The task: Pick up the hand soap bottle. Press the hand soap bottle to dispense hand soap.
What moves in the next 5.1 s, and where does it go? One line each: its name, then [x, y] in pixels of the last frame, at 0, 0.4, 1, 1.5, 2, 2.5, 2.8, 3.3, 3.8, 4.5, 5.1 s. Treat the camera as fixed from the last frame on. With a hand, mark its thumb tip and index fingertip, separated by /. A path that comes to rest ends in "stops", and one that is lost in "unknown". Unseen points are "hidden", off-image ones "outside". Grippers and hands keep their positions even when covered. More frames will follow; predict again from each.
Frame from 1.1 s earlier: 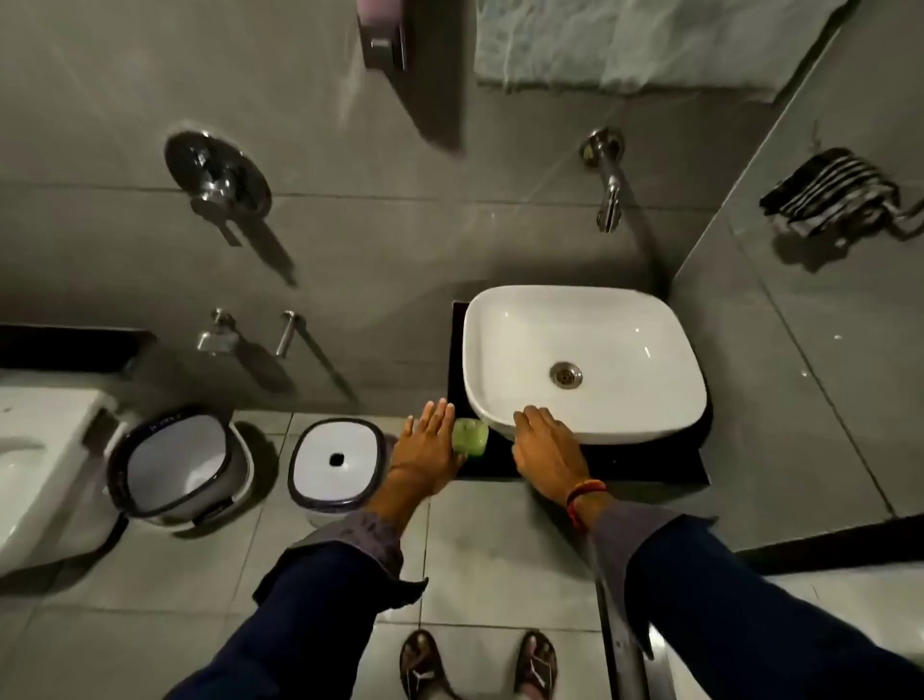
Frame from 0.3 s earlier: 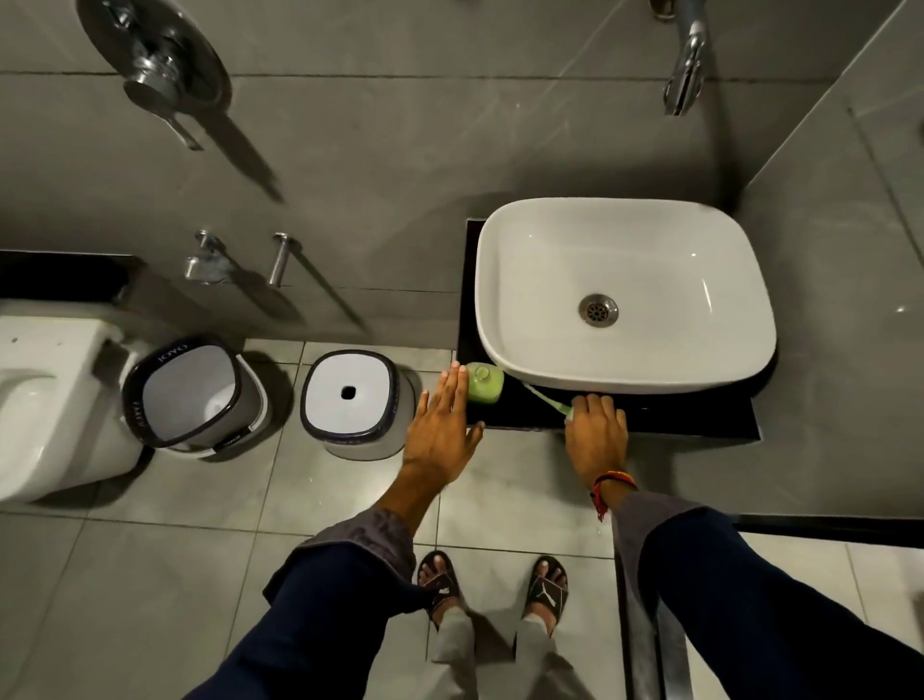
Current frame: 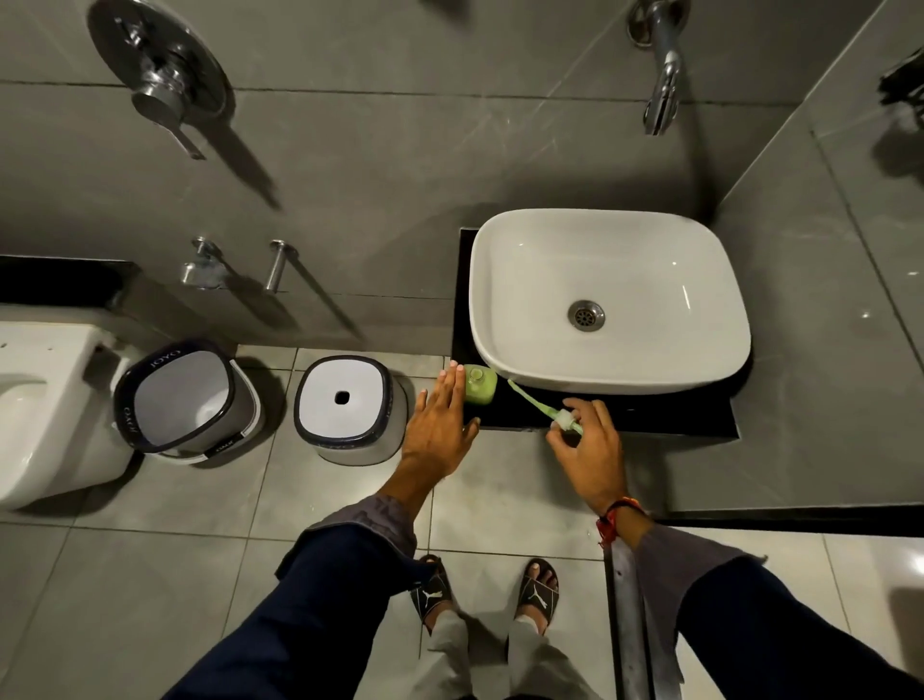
soap pump head with dip tube: [563, 419] [531, 405] [519, 383] [485, 369] [478, 372] stops
right hand: [553, 429]/[564, 409] [522, 411]/[528, 397] [509, 390]/[519, 374] [467, 367]/[492, 360] [476, 382]/[481, 360] [469, 380]/[476, 362] [466, 388]/[483, 371] [468, 387]/[484, 373] [467, 380]/[489, 375] [467, 380]/[487, 378] [466, 384]/[485, 370]

